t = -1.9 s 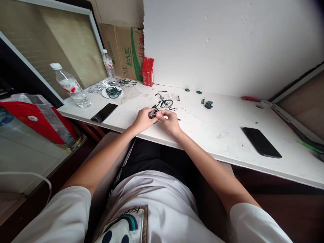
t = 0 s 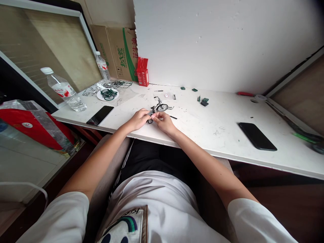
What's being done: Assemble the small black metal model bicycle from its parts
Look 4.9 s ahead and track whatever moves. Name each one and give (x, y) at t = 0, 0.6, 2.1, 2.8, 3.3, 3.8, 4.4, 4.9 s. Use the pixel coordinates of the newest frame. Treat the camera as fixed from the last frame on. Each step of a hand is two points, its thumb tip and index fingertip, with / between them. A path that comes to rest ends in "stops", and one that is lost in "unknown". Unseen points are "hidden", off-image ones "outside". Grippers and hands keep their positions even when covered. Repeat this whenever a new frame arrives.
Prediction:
left hand: (151, 116)/(150, 120) (153, 112)/(148, 119) (153, 114)/(152, 115) (152, 112)/(152, 111) (153, 113)/(154, 111) (155, 112)/(153, 110) (156, 113)/(153, 110) (160, 114)/(158, 113)
right hand: (150, 115)/(152, 118) (155, 118)/(152, 116) (169, 103)/(169, 103) (176, 106)/(176, 108) (168, 104)/(168, 104) (155, 116)/(155, 117) (155, 115)/(155, 117) (157, 112)/(162, 117)

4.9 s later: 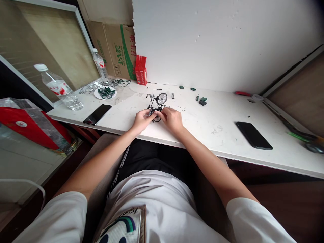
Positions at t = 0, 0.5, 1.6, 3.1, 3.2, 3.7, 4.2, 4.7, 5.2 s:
left hand: (159, 113)/(156, 112) (159, 114)/(156, 113) (156, 115)/(151, 108) stops
right hand: (156, 111)/(161, 116) (158, 110)/(159, 116) (158, 112)/(157, 112) (157, 109)/(164, 121) (158, 108)/(163, 119) (157, 111)/(158, 107) (157, 111)/(157, 113) (156, 111)/(155, 113) (157, 111)/(159, 116)

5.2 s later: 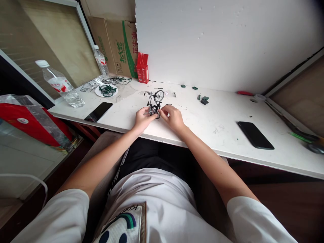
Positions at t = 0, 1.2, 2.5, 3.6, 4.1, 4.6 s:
small black model bicycle: (155, 104) (150, 101) stops
left hand: (159, 115)/(153, 108) (155, 113)/(149, 107) stops

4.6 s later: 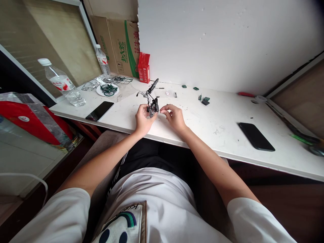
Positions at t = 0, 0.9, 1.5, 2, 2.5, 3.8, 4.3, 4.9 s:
right hand: (162, 110)/(160, 112) (164, 107)/(165, 115) (159, 111)/(159, 112) (160, 111)/(160, 114) (162, 108)/(165, 119) (163, 108)/(166, 117) (159, 110)/(160, 112) (160, 110)/(159, 112)

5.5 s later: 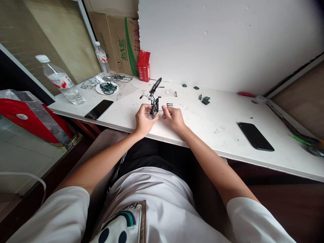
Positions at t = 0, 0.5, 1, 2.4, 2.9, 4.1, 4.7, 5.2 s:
right hand: (163, 106)/(164, 119) (163, 106)/(165, 116) (158, 112)/(158, 112) (162, 108)/(168, 118) (160, 108)/(163, 115) (161, 108)/(162, 111) (160, 108)/(162, 112) (159, 111)/(161, 112)

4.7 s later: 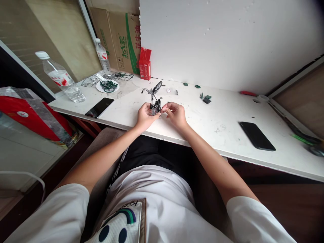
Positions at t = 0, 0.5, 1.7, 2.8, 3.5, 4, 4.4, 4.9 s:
right hand: (161, 107)/(163, 110) (159, 109)/(162, 110) (159, 109)/(160, 106) (163, 106)/(166, 117) (161, 106)/(164, 112) stops

